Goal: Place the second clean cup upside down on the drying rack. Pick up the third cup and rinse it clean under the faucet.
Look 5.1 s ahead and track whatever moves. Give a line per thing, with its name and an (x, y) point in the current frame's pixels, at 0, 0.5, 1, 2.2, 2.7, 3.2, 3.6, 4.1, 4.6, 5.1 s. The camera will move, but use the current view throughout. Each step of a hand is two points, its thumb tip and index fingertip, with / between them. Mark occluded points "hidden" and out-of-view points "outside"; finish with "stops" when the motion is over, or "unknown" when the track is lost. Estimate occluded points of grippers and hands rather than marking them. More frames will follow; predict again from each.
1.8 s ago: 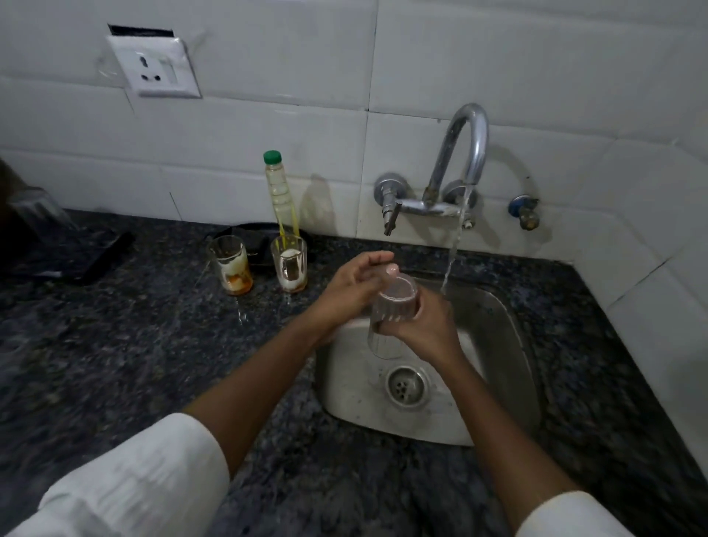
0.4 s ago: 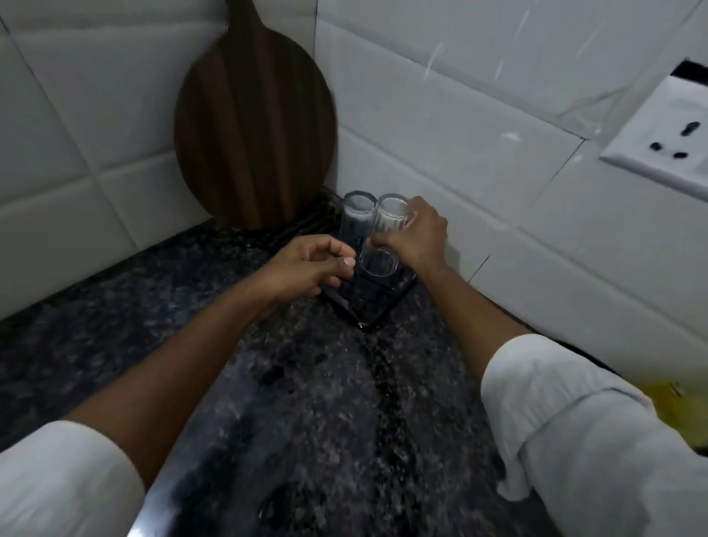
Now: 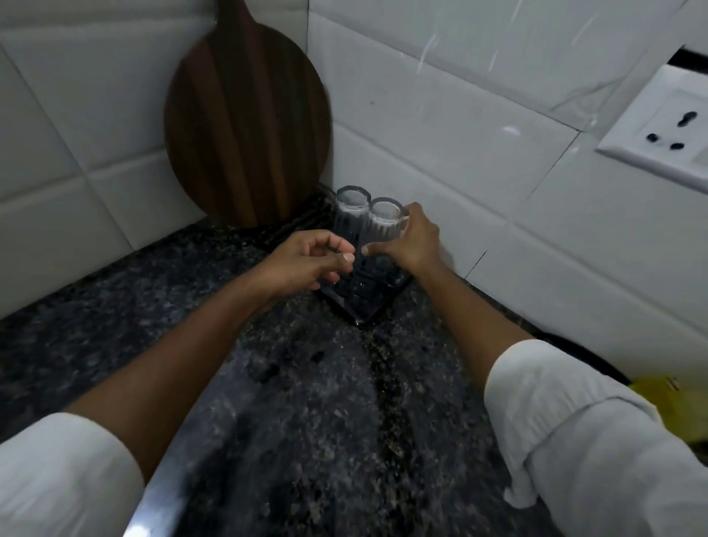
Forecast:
clear ribbed glass cup: (684, 500) (684, 500) (684, 500) outside outside outside outside outside outside outside
left hand: (351, 254)/(354, 252) (587, 392)/(592, 385) outside outside outside outside outside outside outside outside
right hand: (362, 247)/(399, 219) (592, 380)/(597, 373) outside outside outside outside outside outside outside outside

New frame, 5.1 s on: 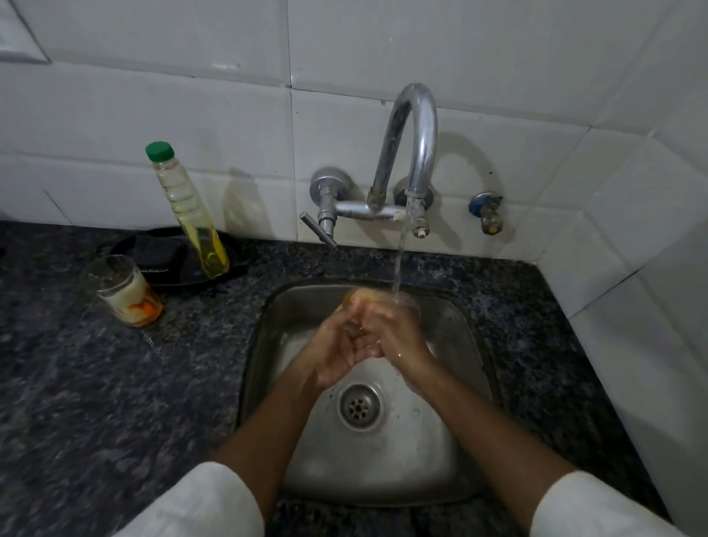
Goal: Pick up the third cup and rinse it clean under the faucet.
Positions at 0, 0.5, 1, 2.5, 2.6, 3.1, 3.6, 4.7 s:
left hand: (369, 302)/(380, 311) (369, 297)/(372, 308) (356, 285)/(381, 300) (398, 333)/(381, 296) (397, 330)/(379, 297) (356, 297)/(380, 303) (370, 284)/(383, 299) (368, 284)/(380, 304)
right hand: (359, 315)/(350, 316) (353, 324)/(347, 321) (357, 311)/(356, 310) (389, 319)/(371, 315) (390, 314)/(374, 313) (362, 297)/(351, 296) (360, 320)/(360, 322) (370, 327)/(368, 322)

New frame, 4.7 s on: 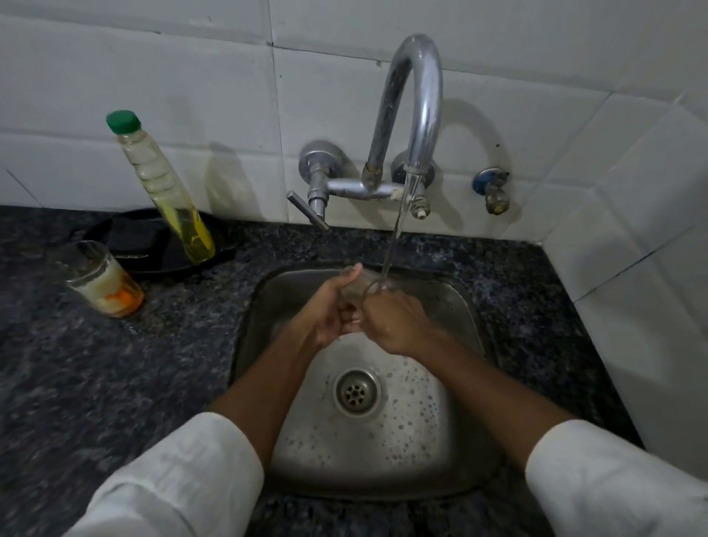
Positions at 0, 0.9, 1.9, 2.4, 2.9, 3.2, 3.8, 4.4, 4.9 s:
clear ribbed glass cup: (367, 290) (365, 292) (367, 288) (378, 282) (379, 283) (382, 281) (387, 292) (287, 296) (219, 300)
left hand: (364, 271)/(376, 291) (357, 268)/(373, 286) (389, 319)/(384, 284) (399, 298)/(381, 279) (407, 307)/(382, 276) (401, 320)/(381, 287) (395, 319)/(386, 270) (322, 313)/(303, 268) (292, 303)/(272, 256)
right hand: (366, 316)/(364, 310) (359, 320)/(355, 311) (377, 245)/(386, 276) (382, 255)/(387, 279) (379, 261)/(385, 282) (379, 255)/(385, 281) (407, 288)/(400, 301) (315, 227)/(337, 242) (315, 260)/(314, 254)

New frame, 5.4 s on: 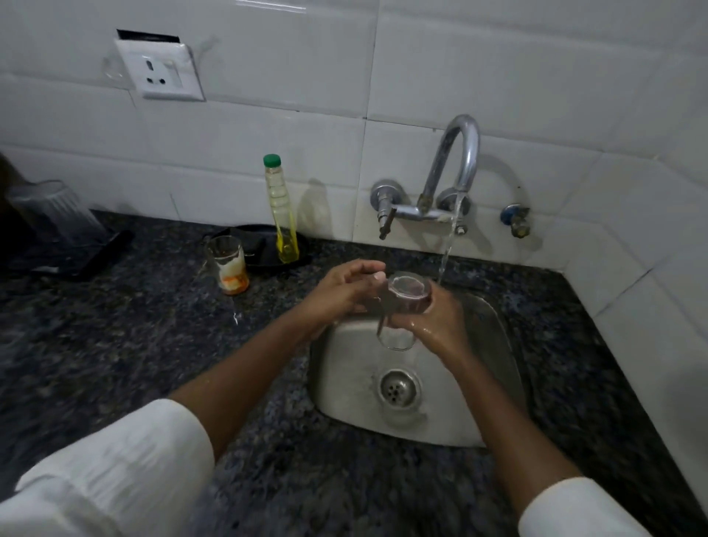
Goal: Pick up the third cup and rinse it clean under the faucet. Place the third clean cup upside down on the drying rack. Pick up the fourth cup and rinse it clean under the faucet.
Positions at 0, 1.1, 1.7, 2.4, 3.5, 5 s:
clear ribbed glass cup: (403, 309) outside outside outside hidden hidden
clear ribbed glass cup: (228, 265) (228, 265) (228, 265) (228, 265) (340, 278) (430, 269)
left hand: (384, 280)/(387, 269) outside outside (134, 228)/(138, 224) (313, 227)/(317, 242) (386, 213)/(388, 236)
right hand: (385, 323)/(399, 288) outside outside/(15, 227) (156, 229)/(163, 224) (315, 284)/(336, 267) (410, 274)/(435, 256)

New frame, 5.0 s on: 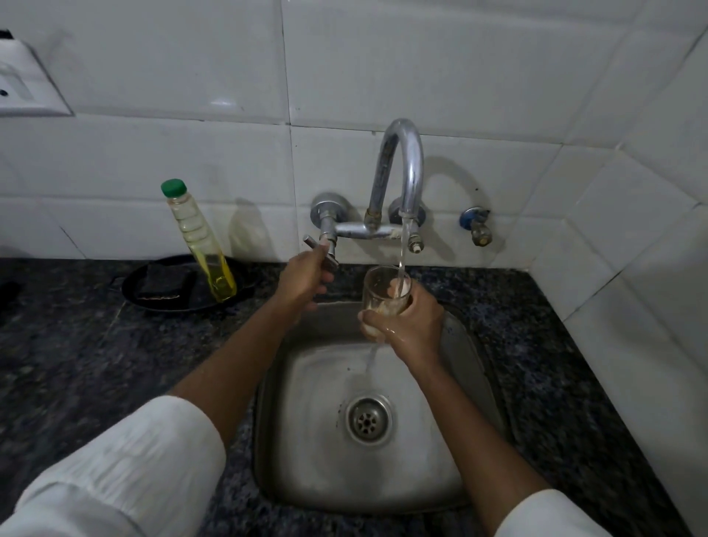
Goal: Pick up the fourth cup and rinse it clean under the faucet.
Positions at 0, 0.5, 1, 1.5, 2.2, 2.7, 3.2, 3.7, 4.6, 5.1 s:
clear ribbed glass cup: (384, 302) (375, 323) (372, 327) (373, 321) (370, 311) (376, 311) (376, 319) (378, 310) (375, 314) (369, 303)
left hand: (326, 240)/(333, 264) (354, 315)/(384, 328) (365, 311)/(379, 325) (374, 317)/(390, 329) (361, 304)/(380, 313) (373, 296)/(385, 312) (366, 294)/(380, 314) (397, 325)/(379, 293) (367, 294)/(385, 317) (360, 292)/(386, 304)
right hand: (360, 314)/(387, 290) (376, 326)/(407, 294) (370, 353)/(351, 335) (369, 329)/(366, 331) (359, 322)/(355, 326) (364, 312)/(363, 322) (367, 338)/(368, 334) (394, 321)/(381, 319) (371, 331)/(372, 331) (358, 312)/(351, 324)

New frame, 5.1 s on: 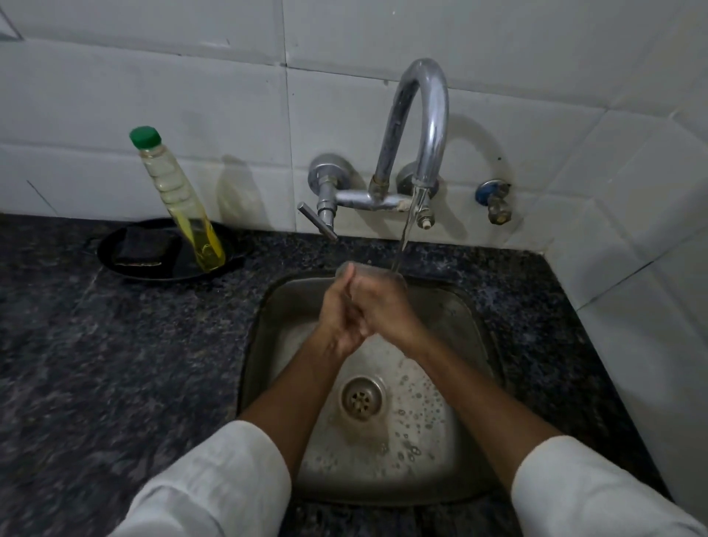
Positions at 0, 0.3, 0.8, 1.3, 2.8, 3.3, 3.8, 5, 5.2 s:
clear ribbed glass cup: (370, 282) (367, 284) (383, 289) (376, 287) (376, 303) (381, 312) (387, 293) (388, 295) (385, 289)
left hand: (360, 269)/(388, 284) (363, 279)/(383, 289) (369, 271)/(385, 289) (364, 268)/(383, 289) (394, 308)/(405, 313) (402, 336)/(401, 318) (403, 306)/(389, 283) (408, 328)/(392, 300) (401, 335)/(406, 299)
right hand: (356, 293)/(348, 305) (366, 285)/(361, 291) (368, 302)/(363, 305) (357, 314)/(355, 315) (375, 252)/(382, 281) (379, 273)/(381, 296) (386, 272)/(384, 291) (397, 261)/(400, 281) (387, 265)/(394, 290)

